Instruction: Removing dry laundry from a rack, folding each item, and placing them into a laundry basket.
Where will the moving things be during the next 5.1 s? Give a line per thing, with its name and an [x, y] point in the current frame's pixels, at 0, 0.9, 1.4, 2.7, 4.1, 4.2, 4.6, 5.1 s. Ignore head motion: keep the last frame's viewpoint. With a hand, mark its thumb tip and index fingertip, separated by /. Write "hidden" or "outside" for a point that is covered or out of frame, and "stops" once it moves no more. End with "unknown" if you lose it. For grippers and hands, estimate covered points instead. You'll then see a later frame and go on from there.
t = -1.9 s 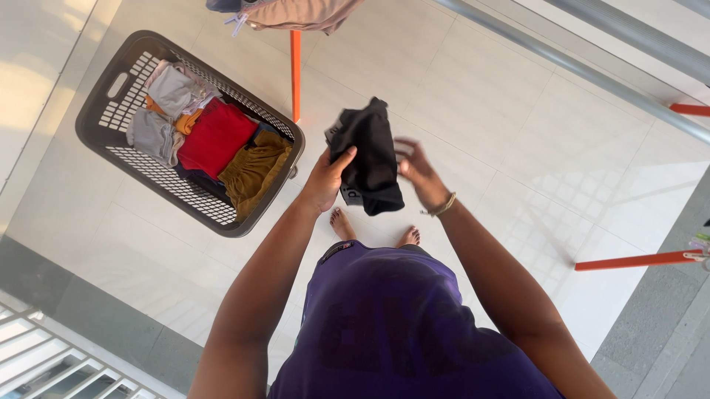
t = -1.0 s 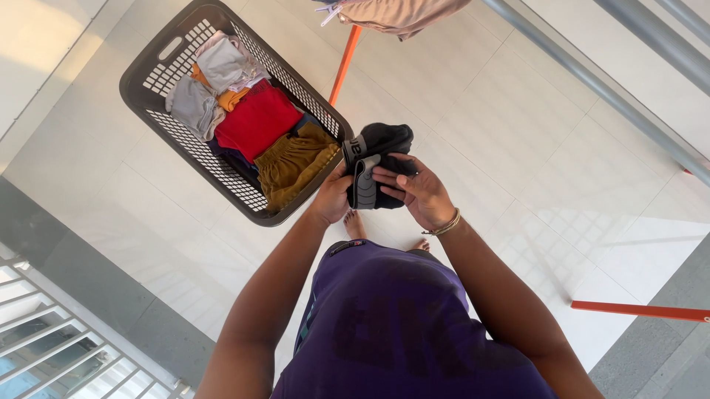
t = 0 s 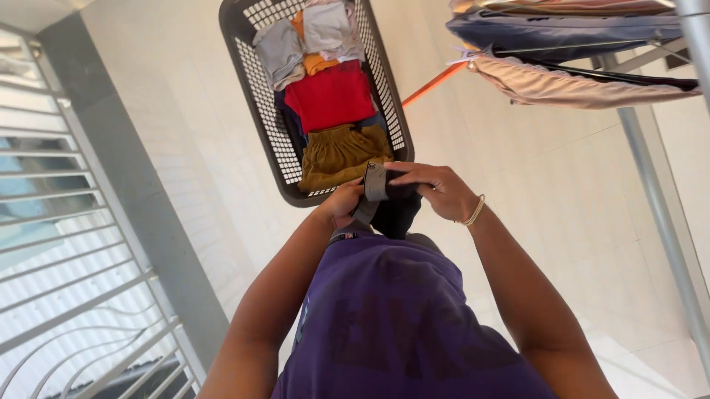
black briefs with grey waistband: [388, 199] [256, 135] [256, 131] [286, 133] hidden hidden hidden [334, 166]
folded mustard shorts stacked on a blue garment: [344, 155] [344, 155] [355, 155] [356, 161] [323, 95] [323, 96] [330, 102] [330, 102]
left hand: [376, 186]/[382, 181] [250, 147]/[241, 141] [250, 145]/[242, 137] [284, 139]/[281, 133] [318, 145]/[329, 147] [315, 150]/[324, 151] [316, 157]/[322, 158] [361, 159]/[365, 155]
right hand: [415, 187]/[388, 183] [323, 166]/[305, 158] [318, 163]/[312, 163] [332, 157]/[341, 156] [303, 103]/[288, 72] [313, 111]/[305, 84] [362, 161]/[367, 139] [442, 154]/[453, 136]

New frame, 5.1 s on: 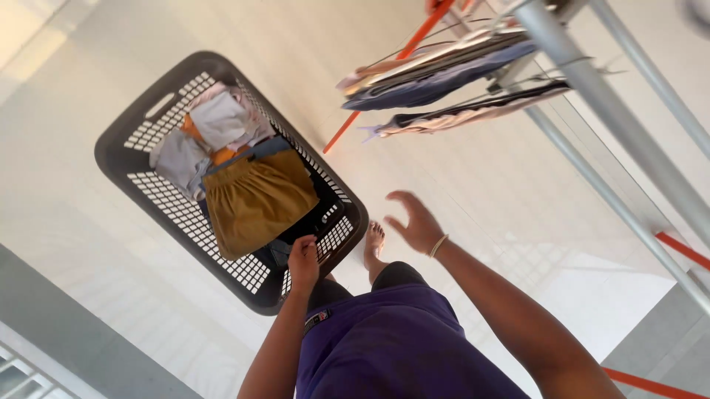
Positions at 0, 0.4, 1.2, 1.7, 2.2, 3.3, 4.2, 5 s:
dusty pink briefs with black and red waistband: [472, 113] [472, 113] [472, 113] [424, 132] [477, 147] [514, 331] [587, 385] [578, 383]
thin wire hanger: [477, 98] [477, 98] [477, 98] [466, 108] [526, 119] [573, 379] outside outside
lilac clothespin: [372, 133] [369, 143] [365, 162] [368, 182] [483, 133] [533, 382] outside outside
cream clothespin: hidden hidden [577, 55] [566, 70] [606, 105] [593, 378] outside outside
left hand: [310, 243]/[312, 236] [389, 149]/[374, 115] [364, 171]/[357, 158] [378, 189]/[369, 183] [488, 146]/[481, 139] [539, 398]/[527, 394] outside outside
right hand: [386, 219]/[389, 198] [438, 132]/[462, 110] [564, 70]/[568, 65] [585, 72]/[574, 68] [633, 107]/[603, 98] [610, 390]/[603, 379] outside outside

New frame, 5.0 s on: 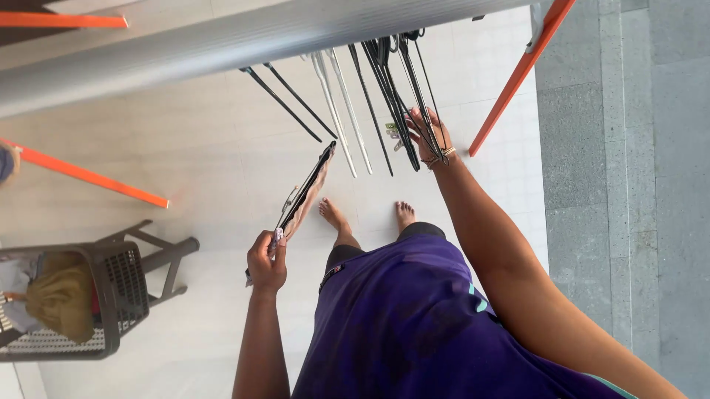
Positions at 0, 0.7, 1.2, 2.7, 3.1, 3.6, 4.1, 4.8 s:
dusty pink briefs with black and red waistband: [307, 196] [329, 221] [331, 221] [351, 202] [360, 231] [333, 206] [343, 220] [337, 211]
thin wire hanger: [296, 196] [317, 216] [322, 216] [336, 202] [339, 204] [326, 204] [327, 209] [325, 217]
lilac clothespin: [278, 234] [305, 261] [310, 256] [348, 224] [369, 214] [418, 99] [402, 106] [395, 110]
left hand: [281, 239]/[281, 245] [308, 261]/[312, 266] [313, 257]/[315, 262] [354, 227]/[348, 217] [355, 228]/[344, 214] [337, 231]/[336, 221] [336, 235]/[334, 227] [324, 249]/[316, 242]
right hand: [411, 108]/[415, 114] [419, 103]/[419, 109] [419, 105]/[423, 111] [354, 242]/[344, 225] [372, 222]/[366, 214] [423, 104]/[420, 98] [406, 103]/[404, 104] [392, 172]/[398, 164]

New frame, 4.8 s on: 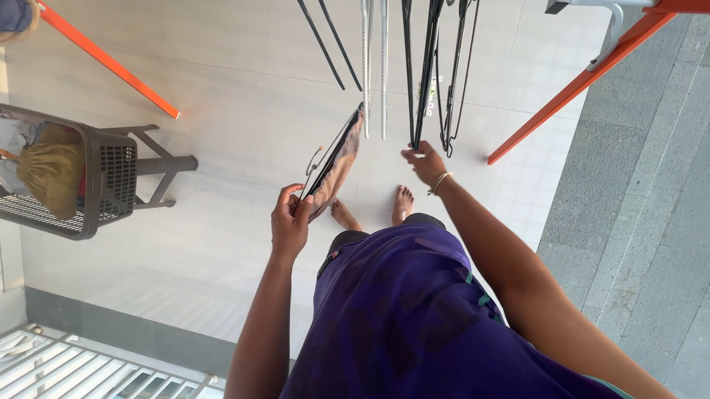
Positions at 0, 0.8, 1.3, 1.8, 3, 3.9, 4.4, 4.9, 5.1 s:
dusty pink briefs with black and red waistband: [336, 168] [334, 196] [337, 205] [453, 171] [469, 200] [418, 207] [287, 198] [168, 267] [113, 262]
thin wire hanger: [322, 168] [322, 198] [332, 192] [346, 161] [503, 68] stops
left hand: [310, 199]/[305, 190] [311, 204]/[317, 202] [298, 203]/[310, 204] [307, 180]/[320, 164] [524, 105]/[481, 35] [406, 226]/[404, 214] [301, 219]/[289, 213] [175, 263]/[158, 259] [121, 298]/[126, 289]
right hand: [403, 148]/[412, 143] [373, 163]/[370, 137] [401, 161]/[384, 146] [413, 197]/[397, 202] [489, 165]/[507, 127] [413, 174]/[414, 180] [307, 209]/[298, 192] [169, 259]/[165, 251] [104, 221]/[102, 224]

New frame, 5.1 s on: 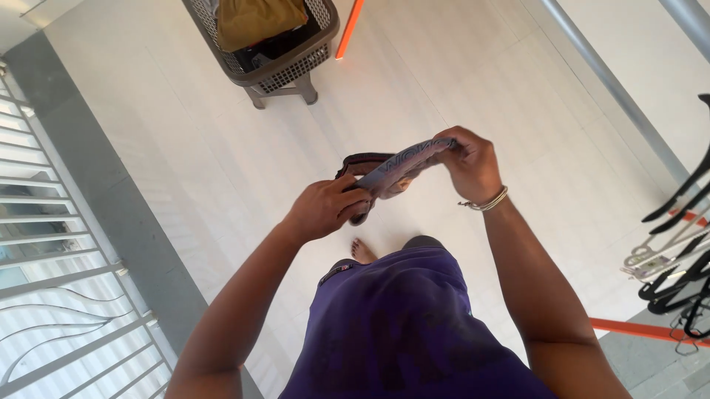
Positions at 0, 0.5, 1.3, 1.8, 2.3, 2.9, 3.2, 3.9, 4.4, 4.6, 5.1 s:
dusty pink briefs with black and red waistband: [394, 174] [296, 95] outside outside outside outside outside outside outside outside outside
left hand: [365, 204]/[365, 199] [233, 103]/[216, 81] outside outside outside outside outside outside outside outside outside
right hand: [432, 145]/[431, 146] [393, 40]/[364, 39] outside outside outside outside outside outside outside outside outside

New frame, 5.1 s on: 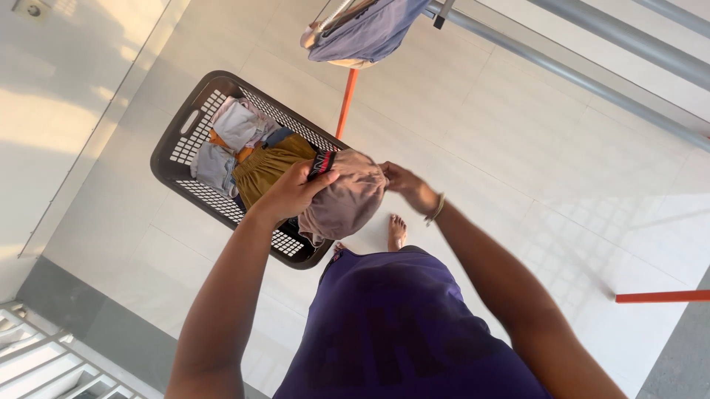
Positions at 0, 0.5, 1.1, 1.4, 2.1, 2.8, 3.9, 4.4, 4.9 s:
dusty pink briefs with black and red waistband: [344, 195] [320, 179] [331, 198] [336, 190] [337, 179] [314, 175] [325, 179] [329, 201] [345, 201]
left hand: [329, 177]/[328, 187] [292, 170]/[288, 188] [301, 198]/[300, 173] [305, 204]/[293, 171] [323, 182]/[307, 168] [282, 171]/[276, 160] [318, 187]/[322, 179] [320, 201]/[316, 179] [335, 219]/[338, 197]
right hand: [378, 185]/[373, 173] [372, 193]/[369, 188] [370, 192]/[371, 196] [388, 181]/[392, 178] [324, 224]/[319, 208] [360, 195]/[350, 201] [345, 198]/[332, 187] [378, 163]/[365, 177] [356, 162]/[348, 163]

